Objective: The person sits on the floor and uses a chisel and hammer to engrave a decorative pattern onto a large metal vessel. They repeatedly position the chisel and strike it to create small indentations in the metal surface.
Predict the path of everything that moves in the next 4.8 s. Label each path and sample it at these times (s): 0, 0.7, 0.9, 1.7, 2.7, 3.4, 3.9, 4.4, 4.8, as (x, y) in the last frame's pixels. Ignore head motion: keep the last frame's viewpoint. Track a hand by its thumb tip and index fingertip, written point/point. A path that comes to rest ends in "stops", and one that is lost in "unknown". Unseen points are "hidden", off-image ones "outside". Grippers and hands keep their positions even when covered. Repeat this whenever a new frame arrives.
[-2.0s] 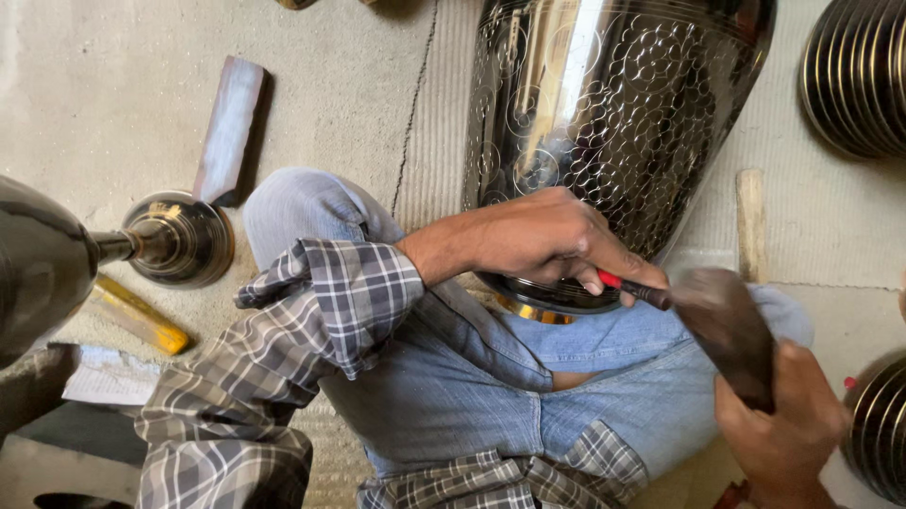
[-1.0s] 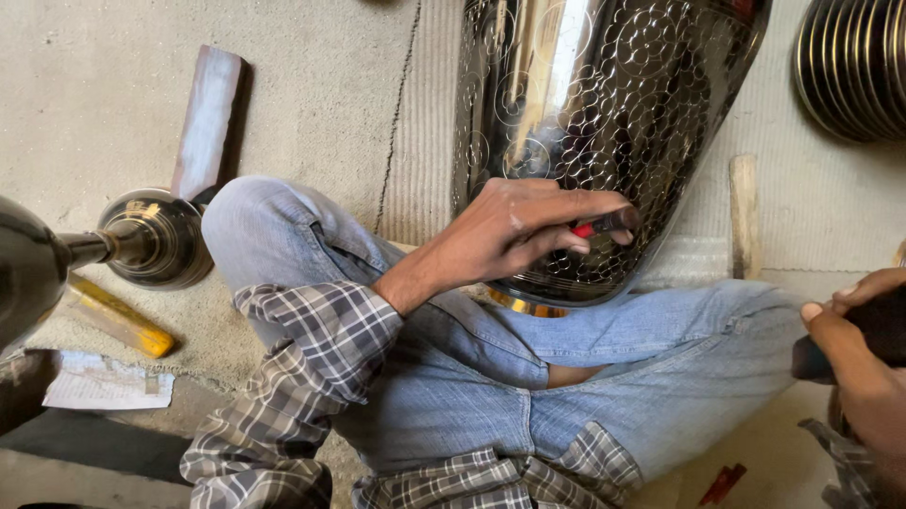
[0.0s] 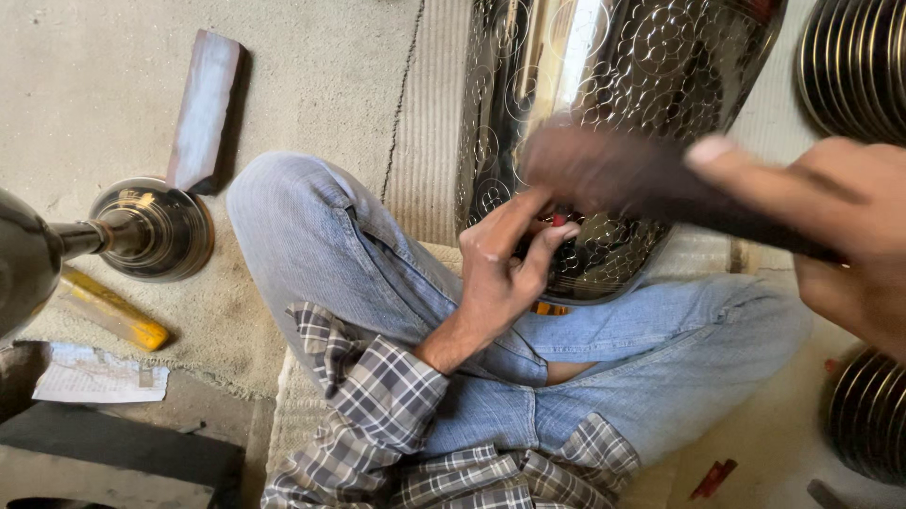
small chisel with red band: (559, 219) (579, 220) (590, 235) (611, 291) (609, 296) (545, 228) (521, 230) (553, 253) (585, 280)
dark wooden mallet stick: (679, 188) (753, 194) (754, 221) (771, 362) (774, 451) (742, 310) (715, 204) (681, 254) (698, 311)
left hand: (567, 222)/(562, 179) (576, 240)/(580, 193) (583, 249)/(600, 212) (589, 273)/(631, 281) (590, 282)/(643, 301) (555, 242)/(554, 196) (539, 245)/(519, 211) (558, 264)/(571, 235) (555, 260)/(603, 266)
right hand: (778, 225)/(737, 135) (793, 281)/(792, 170) (789, 298)/(798, 202) (712, 370)/(767, 351) (687, 400)/(783, 415) (679, 344)/(761, 310) (804, 260)/(684, 248) (745, 318)/(765, 225) (726, 358)/(760, 318)

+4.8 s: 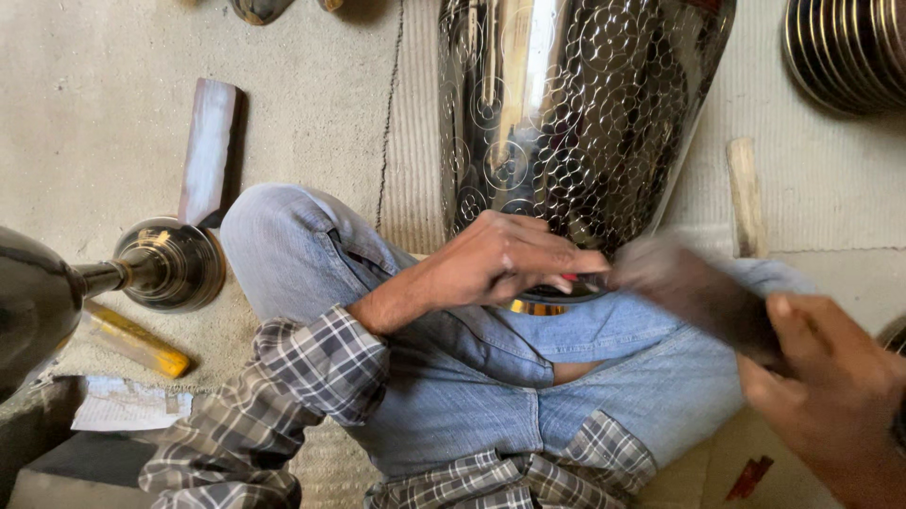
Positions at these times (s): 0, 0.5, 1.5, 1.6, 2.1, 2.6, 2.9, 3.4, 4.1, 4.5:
small chisel with red band: (580, 279) (589, 300) (579, 277) (555, 243) (498, 249) (532, 262) (553, 270) (594, 267) (584, 279) (566, 258)
dark wooden mallet stick: (704, 301) (684, 339) (675, 308) (682, 293) (743, 192) (644, 249) (674, 280) (700, 326) (680, 306) (792, 254)
left hand: (550, 261)/(595, 263) (570, 276)/(612, 286) (546, 253)/(599, 254) (549, 250)/(576, 220) (525, 260)/(494, 235) (532, 268)/(525, 243) (551, 272)/(570, 254) (556, 263)/(610, 262) (548, 259)/(600, 261) (549, 269)/(570, 244)
right hand: (741, 347)/(766, 302) (704, 374)/(734, 344) (706, 357)/(728, 315) (697, 348)/(729, 295) (735, 282)/(777, 204) (745, 316)/(676, 235) (744, 340)/(729, 261) (689, 367)/(745, 333) (701, 351)/(736, 307) (731, 308)/(772, 280)

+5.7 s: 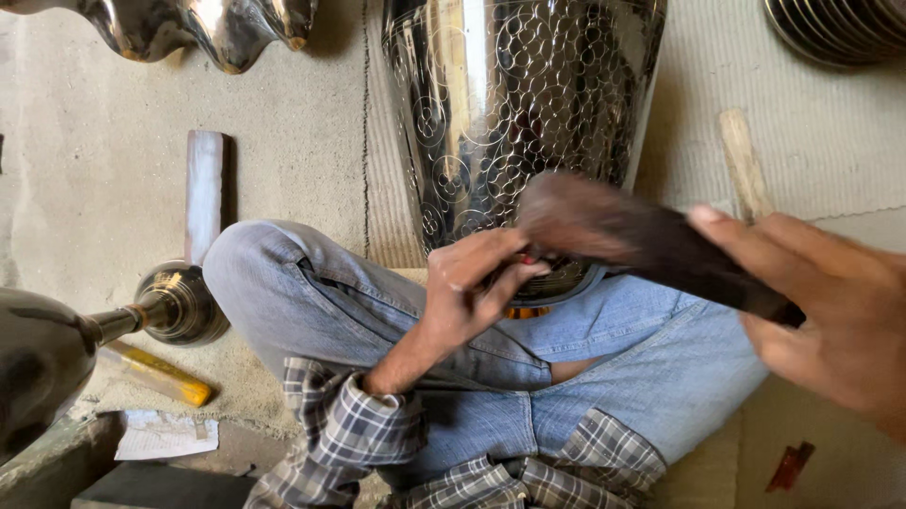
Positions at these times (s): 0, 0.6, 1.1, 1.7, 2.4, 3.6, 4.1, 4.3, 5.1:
small chisel with red band: (529, 257) (570, 274) (584, 296) (594, 303) (605, 286) (558, 246) (533, 243) (524, 245) hidden
dark wooden mallet stick: (658, 246) (709, 297) (752, 334) (716, 347) (766, 341) (796, 214) (694, 219) (631, 221) (610, 228)
left hand: (533, 263)/(535, 237) (529, 267)/(578, 256) (546, 284)/(600, 287) (567, 304)/(615, 300) (579, 290)/(624, 277) (535, 255)/(564, 226) (534, 258)/(535, 231) (529, 259)/(526, 237) (509, 259)/(479, 244)
right hand: (737, 304)/(692, 216) (708, 336)/(752, 281) (668, 360)/(741, 322) (691, 373)/(741, 351) (693, 374)/(796, 351) (728, 299)/(774, 254) (734, 272)/(739, 172) (734, 279)/(681, 194) (746, 267)/(634, 199)

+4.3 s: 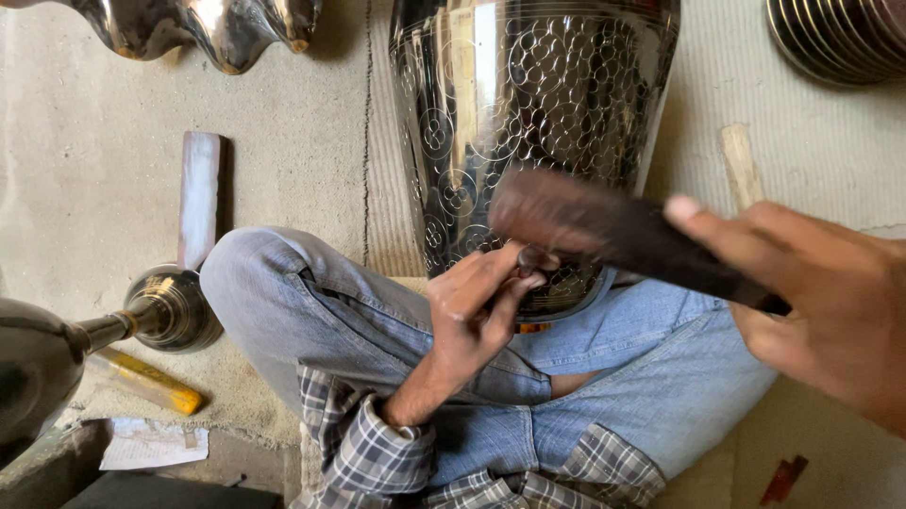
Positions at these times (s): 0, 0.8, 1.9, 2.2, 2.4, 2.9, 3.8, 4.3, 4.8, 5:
small chisel with red band: (528, 260) hidden (548, 243) (593, 267) (600, 277) (604, 298) (614, 307) (610, 301) (578, 254) (540, 240)
dark wooden mallet stick: (634, 238) (615, 247) (808, 365) (805, 413) (817, 426) (721, 349) (794, 390) (727, 340) (773, 247) (721, 212)
left hand: (532, 274)/(531, 252) (511, 273)/(482, 257) (551, 260)/(567, 224) (579, 275)/(623, 252) (572, 268)/(623, 266) (580, 292)/(635, 290) (591, 315)/(654, 315) (585, 295)/(636, 301) (558, 257)/(587, 232) (536, 252)/(538, 214)
right hand: (736, 298)/(686, 213) (751, 289)/(642, 219) (715, 355)/(772, 317) (707, 386)/(738, 385) (739, 391)/(755, 414) (687, 388)/(753, 375) (685, 387)/(804, 392) (688, 368)/(770, 365) (714, 327)/(756, 272) (736, 319)/(757, 214)

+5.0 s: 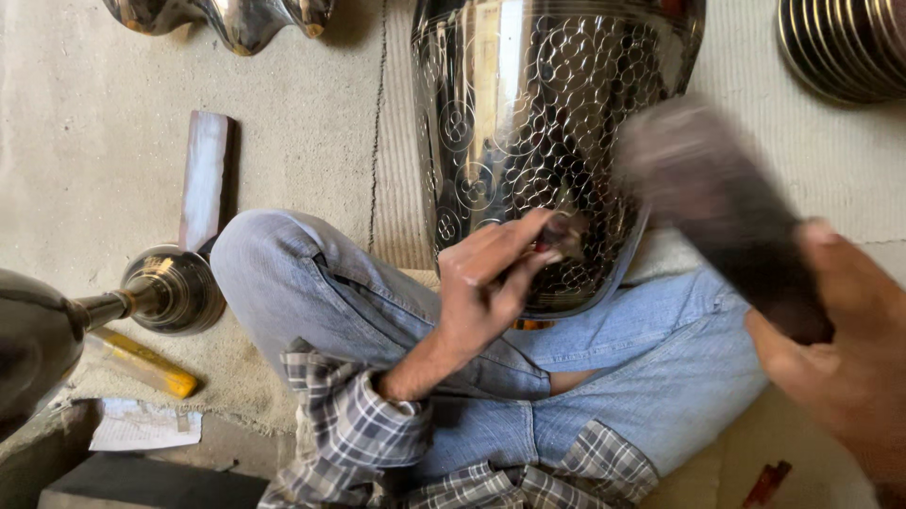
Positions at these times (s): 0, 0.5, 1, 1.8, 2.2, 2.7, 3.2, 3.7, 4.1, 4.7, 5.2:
small chisel with red band: (549, 238) (513, 255) (583, 250) (580, 235) (581, 259) (519, 239) (506, 238) (524, 240) (560, 264) (552, 250) (489, 241)
dark wooden mallet stick: (728, 219) (653, 245) (864, 340) (738, 304) (833, 283) (647, 216) (630, 199) (726, 260) (778, 297) (697, 247) (615, 173)
left hand: (544, 250)/(549, 212) (536, 252)/(527, 229) (562, 261)/(593, 231) (568, 252)/(601, 218) (547, 257)/(595, 238) (534, 247)/(520, 203) (531, 249)/(507, 219) (530, 258)/(532, 211) (546, 270)/(578, 248) (543, 263)/(559, 236) (505, 253)/(488, 217)
right hand: (735, 324)/(764, 223) (743, 301)/(694, 210) (795, 337)/(813, 347) (715, 348)/(777, 310) (762, 331)/(790, 317) (770, 262)/(702, 184) (747, 240)/(652, 187) (778, 330)/(791, 245) (788, 329)/(815, 299) (763, 315)/(763, 236) (721, 236)/(651, 152)

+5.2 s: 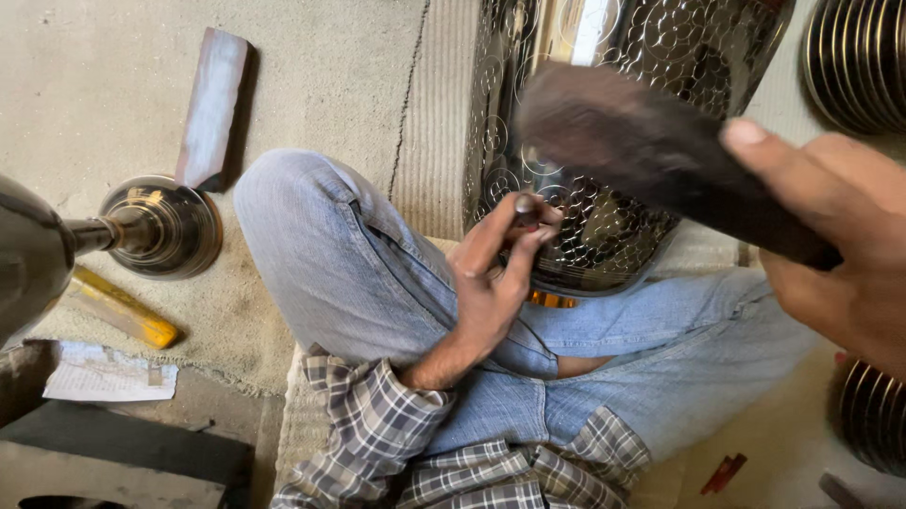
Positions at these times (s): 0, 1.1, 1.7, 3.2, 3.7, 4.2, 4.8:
small chisel with red band: (525, 213) (543, 219) (561, 247) (519, 229) stops
dark wooden mallet stick: (672, 158) (683, 161) (681, 243) (638, 187) (631, 181) (617, 220) (646, 240)
left hand: (538, 228)/(529, 188) (551, 236)/(550, 194) (562, 253)/(577, 227) (538, 242)/(530, 225) (541, 246)/(516, 211) (526, 253)/(504, 235) (533, 253)/(533, 219)
right hand: (760, 233)/(725, 139) (794, 197)/(738, 138) (769, 293)/(735, 219) (761, 240)/(681, 164) (782, 211)/(658, 166) (753, 259)/(680, 176) (757, 310)/(701, 235)

